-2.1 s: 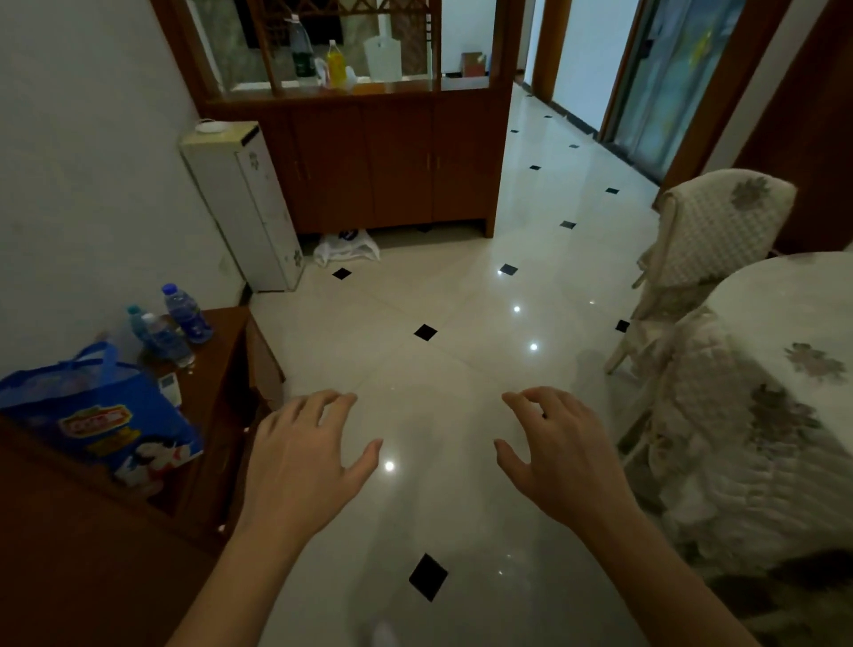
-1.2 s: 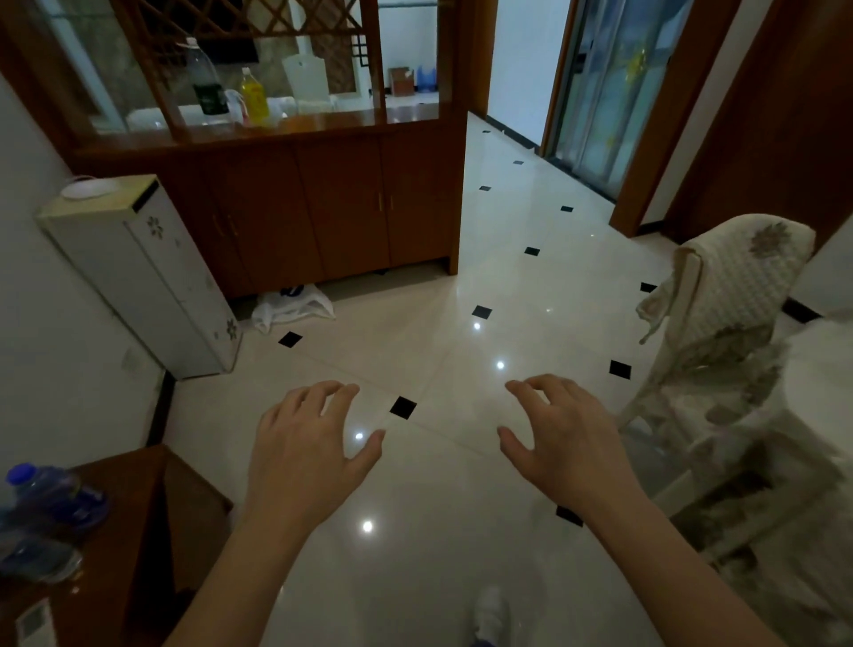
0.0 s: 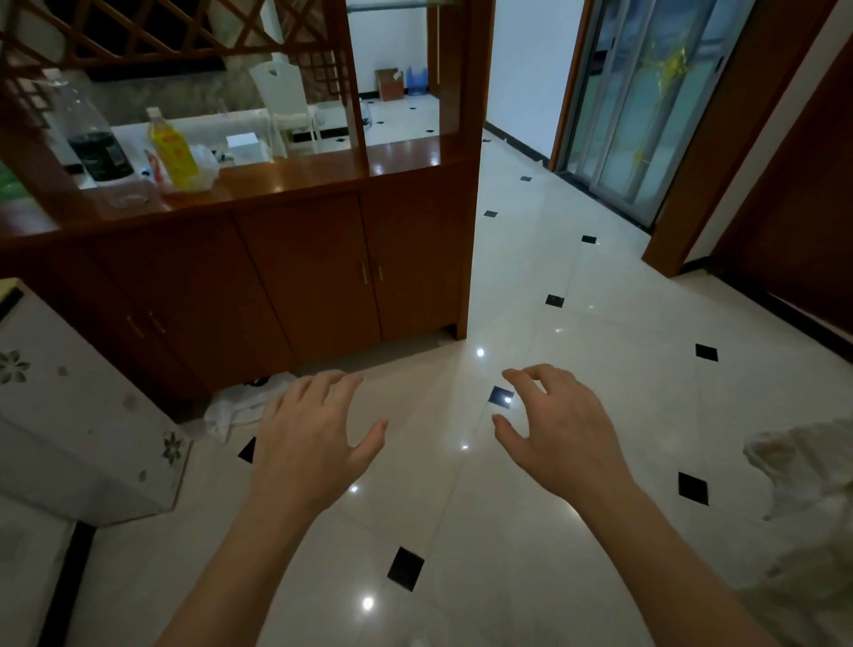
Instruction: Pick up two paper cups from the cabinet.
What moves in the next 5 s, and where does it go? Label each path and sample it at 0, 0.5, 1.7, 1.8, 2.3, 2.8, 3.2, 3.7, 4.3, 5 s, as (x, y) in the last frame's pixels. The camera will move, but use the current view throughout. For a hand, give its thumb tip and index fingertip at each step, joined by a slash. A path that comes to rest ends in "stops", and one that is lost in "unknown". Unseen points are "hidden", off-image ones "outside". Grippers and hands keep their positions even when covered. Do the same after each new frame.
left hand: (385, 420)/(355, 379) (391, 271)/(373, 253) (414, 134)/(399, 130) (411, 130)/(396, 125) (409, 102)/(392, 97) outside outside outside outside outside
right hand: (498, 421)/(511, 382) (472, 286)/(484, 263) (454, 145)/(458, 136) (449, 135)/(452, 127) (442, 103)/(444, 97) outside outside outside outside outside

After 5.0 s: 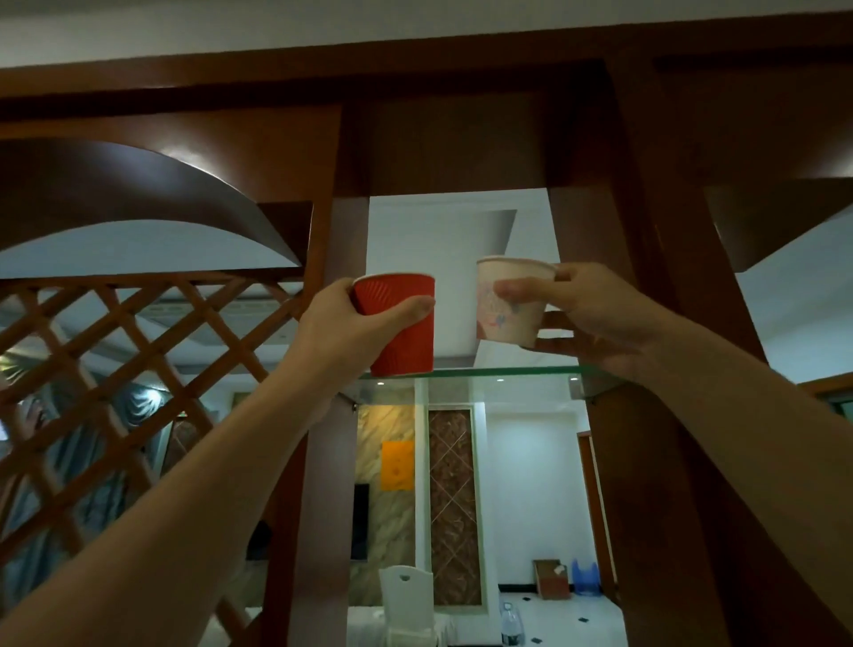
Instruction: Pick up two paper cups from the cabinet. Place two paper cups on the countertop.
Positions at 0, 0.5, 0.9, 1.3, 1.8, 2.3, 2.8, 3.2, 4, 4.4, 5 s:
red ribbed paper cup: (397, 324) outside outside outside hidden hidden hidden hidden hidden hidden hidden
white patterned paper cup: (512, 302) outside outside outside hidden hidden hidden hidden hidden hidden hidden
left hand: (427, 302)/(387, 283) outside/(387, 551) outside unknown
right hand: (504, 295)/(506, 283) outside/(533, 589) outside outside unknown

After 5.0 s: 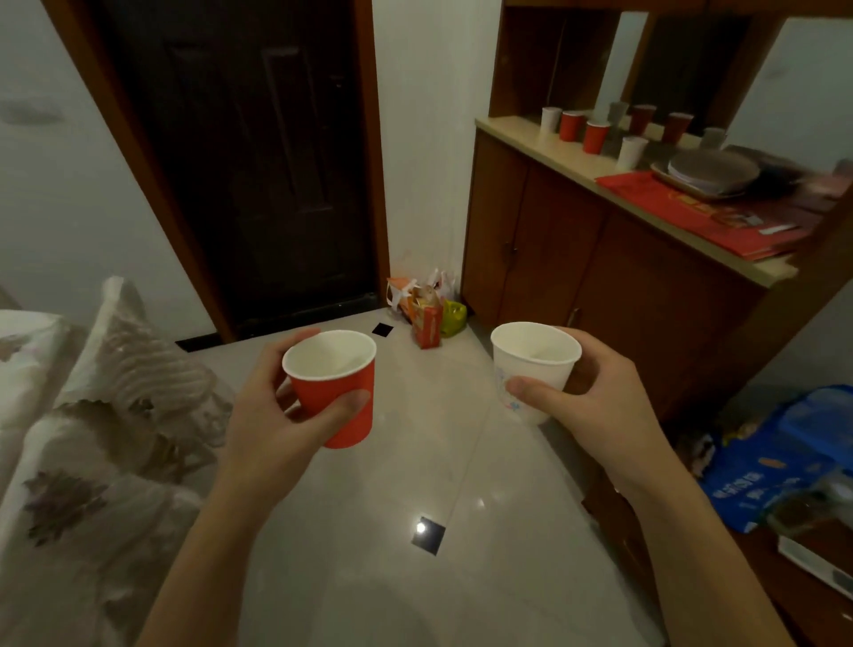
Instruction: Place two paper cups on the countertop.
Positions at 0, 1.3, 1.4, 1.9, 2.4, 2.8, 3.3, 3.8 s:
red ribbed paper cup: (333, 388) (412, 152) (410, 144) (411, 116) (452, 104) (484, 95) (513, 101) (520, 105)
white patterned paper cup: (532, 371) (477, 146) (472, 140) (461, 114) (494, 106) (511, 103) (527, 107) (534, 109)
left hand: (356, 408)/(315, 331) (421, 159)/(406, 133) (419, 150)/(405, 127) (417, 119)/(410, 104) (458, 105)/(452, 93) (487, 99)/(486, 85) (516, 104)/(516, 94) (522, 108)/(521, 100)
right hand: (520, 390)/(537, 330) (471, 147)/(479, 137) (465, 141)/(474, 131) (454, 114)/(465, 108) (487, 107)/(498, 101) (504, 104)/(516, 98) (518, 107)/(534, 104) (525, 111)/(539, 107)

